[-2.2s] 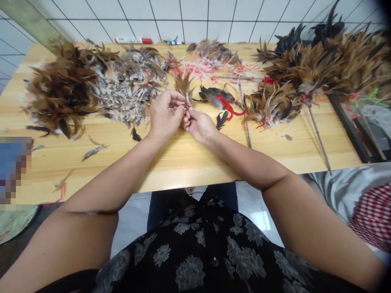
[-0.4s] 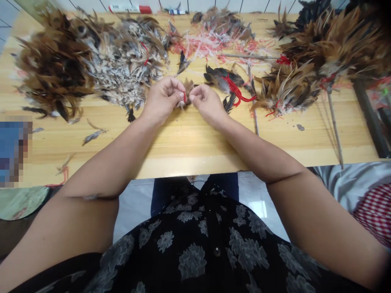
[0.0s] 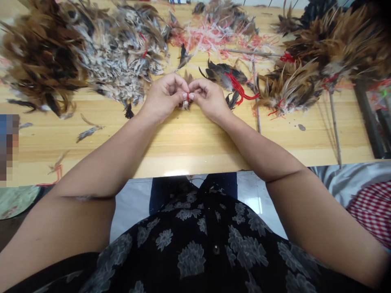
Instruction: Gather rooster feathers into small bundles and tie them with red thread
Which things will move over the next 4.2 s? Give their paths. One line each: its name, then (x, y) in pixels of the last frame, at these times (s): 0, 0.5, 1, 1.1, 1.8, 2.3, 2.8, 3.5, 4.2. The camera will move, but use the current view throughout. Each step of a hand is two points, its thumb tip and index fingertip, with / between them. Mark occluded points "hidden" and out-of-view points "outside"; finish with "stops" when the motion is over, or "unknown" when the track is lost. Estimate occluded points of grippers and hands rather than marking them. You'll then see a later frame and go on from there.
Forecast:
left hand: (199, 92)/(181, 88) (199, 98)/(182, 92) (191, 100)/(180, 96) (190, 100)/(180, 97) (185, 100)/(178, 98) (185, 101)/(177, 98) (185, 100)/(177, 99) (183, 100)/(176, 101) (178, 103)/(176, 96)
right hand: (184, 94)/(188, 92) (186, 97)/(192, 96) (190, 95)/(193, 95) (192, 94)/(190, 97) (202, 96)/(194, 93) (194, 100)/(193, 93) (192, 97)/(189, 97) (198, 95)/(193, 100) (199, 99)/(194, 101)

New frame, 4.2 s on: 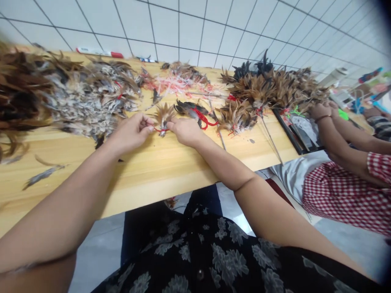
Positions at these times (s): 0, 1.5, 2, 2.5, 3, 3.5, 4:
brown feather bundle tied with red thread: (163, 120) (186, 106) (242, 119) stops
left hand: (153, 132)/(151, 127) (173, 121)/(167, 113) (229, 129)/(233, 128) (185, 106)/(190, 103) (157, 115)/(162, 116) (187, 116)/(192, 117) (184, 124)/(182, 124)
right hand: (172, 127)/(168, 129) (160, 127)/(155, 128) unknown

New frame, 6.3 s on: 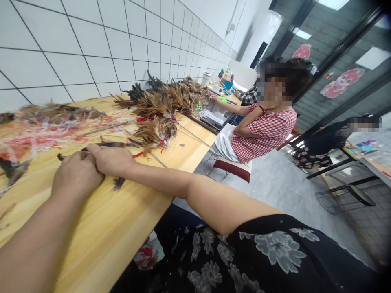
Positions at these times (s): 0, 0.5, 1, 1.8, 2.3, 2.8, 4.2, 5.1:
left hand: (98, 162)/(94, 158) (94, 158)/(97, 156) (1, 169)/(10, 166) outside outside outside outside outside
right hand: (82, 164)/(90, 159) (95, 151)/(97, 153) (69, 151)/(52, 149) (17, 200)/outside outside outside outside outside

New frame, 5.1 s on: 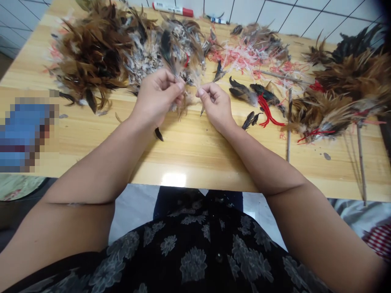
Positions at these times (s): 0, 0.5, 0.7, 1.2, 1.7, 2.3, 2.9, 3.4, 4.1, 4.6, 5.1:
small bunch of light brown feathers: (197, 79) (238, 59) (249, 53) (239, 54) (215, 55) (197, 70) (191, 76) (190, 75) (186, 73) (191, 79) (191, 76)
dark curved feather: (168, 52) (185, 54) (191, 54) (218, 67) stops
right hand: (189, 84)/(194, 96) (232, 59)/(224, 74) (245, 52)/(234, 69) (238, 53)/(225, 70) (209, 69)/(206, 79) (192, 81)/(194, 92) (186, 92)/(191, 102) (180, 92)/(192, 101) (187, 93)/(194, 102) (189, 83)/(196, 98) (190, 85)/(194, 98)

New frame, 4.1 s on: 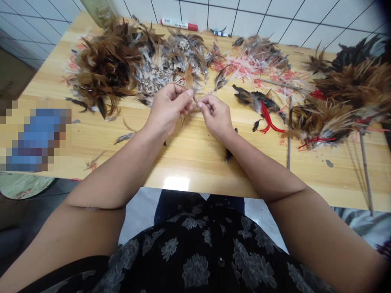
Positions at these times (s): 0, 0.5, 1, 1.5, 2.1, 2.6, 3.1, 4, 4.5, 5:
small bunch of light brown feathers: (190, 83) (194, 88) (194, 85) (201, 82) (199, 97) (187, 97) (193, 92) (193, 91) (203, 83) (203, 82)
left hand: (198, 90)/(183, 95) (196, 92)/(184, 95) (196, 93)/(187, 97) (203, 94)/(184, 95) (204, 102)/(198, 102) (200, 101)/(189, 103) (202, 100)/(188, 104) (207, 98)/(188, 101) (186, 111)/(189, 106) (190, 94)/(180, 95)
right hand: (190, 100)/(196, 108) (192, 91)/(199, 105) (193, 94)/(197, 105) (195, 86)/(202, 102) (187, 93)/(201, 107) (179, 101)/(193, 108) (182, 104)/(194, 111) (182, 103)/(195, 112) (192, 89)/(201, 104) (194, 89)/(200, 103)

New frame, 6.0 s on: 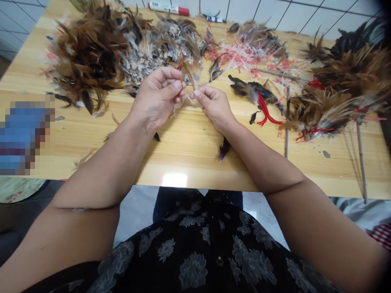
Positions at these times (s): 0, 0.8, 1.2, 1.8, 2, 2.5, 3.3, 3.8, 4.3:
small bunch of light brown feathers: (193, 77) (189, 84) (191, 83) (188, 79) (186, 78) (187, 77) (204, 69) (200, 70) (192, 76)
left hand: (188, 81)/(173, 79) (188, 94)/(181, 77) (194, 85)/(182, 74) (203, 89)/(182, 95) (202, 91)/(181, 95) (198, 91)/(179, 96) (197, 110)/(194, 106) (194, 98)/(186, 98) (193, 100)/(188, 99)
right hand: (179, 82)/(191, 99) (179, 88)/(188, 101) (171, 88)/(196, 103) (171, 93)/(193, 104) (173, 95)/(191, 104) (167, 96)/(189, 103) (195, 73)/(200, 94) (194, 78)/(197, 97) (187, 85)/(195, 99)

